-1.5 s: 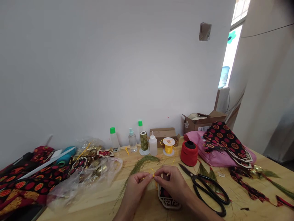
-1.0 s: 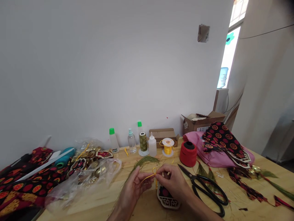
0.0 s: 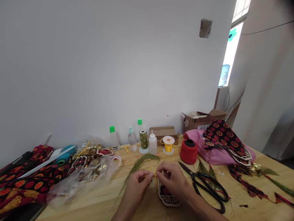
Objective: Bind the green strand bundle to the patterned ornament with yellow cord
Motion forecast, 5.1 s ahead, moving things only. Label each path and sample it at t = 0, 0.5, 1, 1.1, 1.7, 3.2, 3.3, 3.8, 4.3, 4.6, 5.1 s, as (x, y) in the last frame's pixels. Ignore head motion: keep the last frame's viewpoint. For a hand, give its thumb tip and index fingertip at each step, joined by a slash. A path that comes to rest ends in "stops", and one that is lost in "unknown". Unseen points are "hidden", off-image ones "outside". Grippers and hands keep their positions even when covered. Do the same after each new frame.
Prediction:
yellow cord piece: (155, 175) (158, 171) (159, 170) (159, 170) (156, 172) (154, 173) (154, 172) (153, 173) (156, 170) (159, 170) (160, 172)
patterned ornament with wooden frame: (169, 193) (169, 193) (169, 193) (169, 193) (169, 193) (166, 195) (166, 193) (158, 190) stops
left hand: (154, 173)/(156, 177) (154, 173)/(155, 179) (153, 172)/(154, 179) (153, 172)/(154, 179) (152, 173)/(155, 179) (153, 172)/(152, 167) (154, 171)/(155, 170) (153, 170)/(160, 177) (156, 171)/(161, 179) (159, 172)/(163, 183) (161, 172)/(164, 182)
right hand: (159, 172)/(157, 176) (167, 158)/(169, 162) (169, 153)/(170, 159) (169, 153)/(168, 159) (158, 169)/(157, 172) (154, 175)/(151, 175) (154, 174)/(151, 173) (155, 172)/(152, 173) (154, 170)/(153, 171) (157, 170)/(158, 176) (158, 170)/(160, 176)

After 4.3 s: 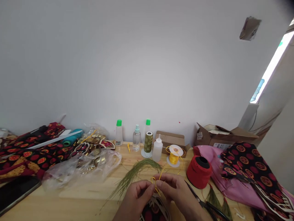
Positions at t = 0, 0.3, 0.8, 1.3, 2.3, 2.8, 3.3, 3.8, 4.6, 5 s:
yellow cord piece: (157, 183) (160, 185) (161, 188) (158, 189) (157, 189) (156, 188) (160, 191) (160, 190) (159, 191) (159, 193)
patterned ornament with wooden frame: (155, 211) (157, 214) (156, 215) (154, 213) (154, 216) (155, 218) (156, 218) (155, 217) (154, 218) (154, 219)
left hand: (156, 184)/(160, 197) (160, 188)/(162, 203) (162, 189)/(164, 203) (157, 185)/(158, 197) (159, 187)/(161, 199) (161, 194)/(165, 193) (160, 193)/(164, 200) (160, 189)/(165, 194) (158, 190)/(164, 196) (159, 194)/(163, 203)
right hand: (154, 184)/(153, 183) (158, 185)/(157, 192) (159, 186)/(160, 192) (166, 181)/(167, 171) (159, 188)/(158, 190) (159, 188)/(159, 189) (161, 187)/(159, 181) (164, 183)/(165, 188) (158, 193)/(155, 187) (158, 194)/(157, 195)

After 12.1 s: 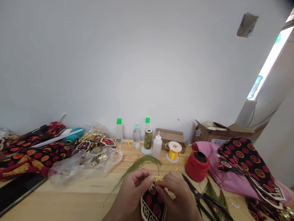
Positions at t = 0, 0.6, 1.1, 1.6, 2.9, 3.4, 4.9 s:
yellow cord piece: (157, 179) (159, 187) (154, 179) (157, 180) (159, 181) (160, 185) (153, 182)
patterned ornament with wooden frame: (153, 204) (156, 208) (151, 201) (153, 207) (157, 205) (158, 209) (152, 207)
left hand: (154, 177)/(154, 183) (158, 186)/(159, 192) (153, 174)/(152, 179) (155, 176)/(155, 184) (158, 179)/(158, 186) (161, 187)/(160, 189) (157, 180)/(156, 186)
right hand: (158, 187)/(155, 191) (164, 179)/(163, 183) (158, 187)/(155, 190) (158, 186)/(156, 192) (160, 183)/(158, 188) (161, 183)/(159, 188) (162, 189)/(160, 195)

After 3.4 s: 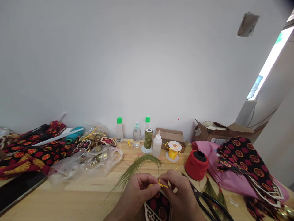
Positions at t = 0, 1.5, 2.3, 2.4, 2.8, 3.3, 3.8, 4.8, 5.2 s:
yellow cord piece: (159, 184) (153, 180) (158, 185) (158, 185) (154, 180) (157, 175) (157, 178) (161, 182) (157, 179)
patterned ornament with wooden frame: (158, 207) (152, 205) (155, 208) (154, 208) (153, 206) (151, 203) (151, 204) (154, 207) (153, 205)
left hand: (161, 186)/(160, 188) (157, 178)/(156, 184) (161, 186)/(161, 192) (161, 186)/(161, 192) (157, 180)/(156, 187) (155, 175)/(157, 182) (155, 176)/(156, 183) (160, 183)/(161, 189) (155, 176)/(156, 184)
right hand: (161, 181)/(159, 186) (162, 187)/(160, 193) (162, 180)/(160, 185) (163, 180)/(161, 186) (162, 187)/(156, 186) (157, 182)/(153, 181) (160, 180)/(156, 187) (161, 179)/(159, 184) (159, 185)/(157, 189)

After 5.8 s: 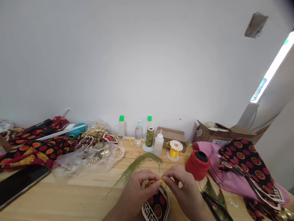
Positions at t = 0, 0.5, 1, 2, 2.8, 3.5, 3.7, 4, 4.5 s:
yellow cord piece: (161, 181) (159, 176) (158, 174) (161, 180) (162, 182) (160, 173) (158, 174) (157, 176) (157, 184)
left hand: (161, 182)/(164, 191) (156, 174)/(160, 178) (154, 172)/(157, 176) (160, 180)/(164, 186) (161, 184)/(163, 190) (155, 174)/(159, 178) (155, 175)/(159, 179) (156, 177)/(158, 182) (157, 183)/(161, 191)
right hand: (165, 177)/(164, 182) (158, 180)/(155, 187) (158, 179)/(156, 186) (161, 173)/(162, 182) (164, 177)/(163, 184) (158, 178)/(156, 185) (160, 178)/(157, 185) (161, 182)/(161, 188) (163, 181)/(162, 188)

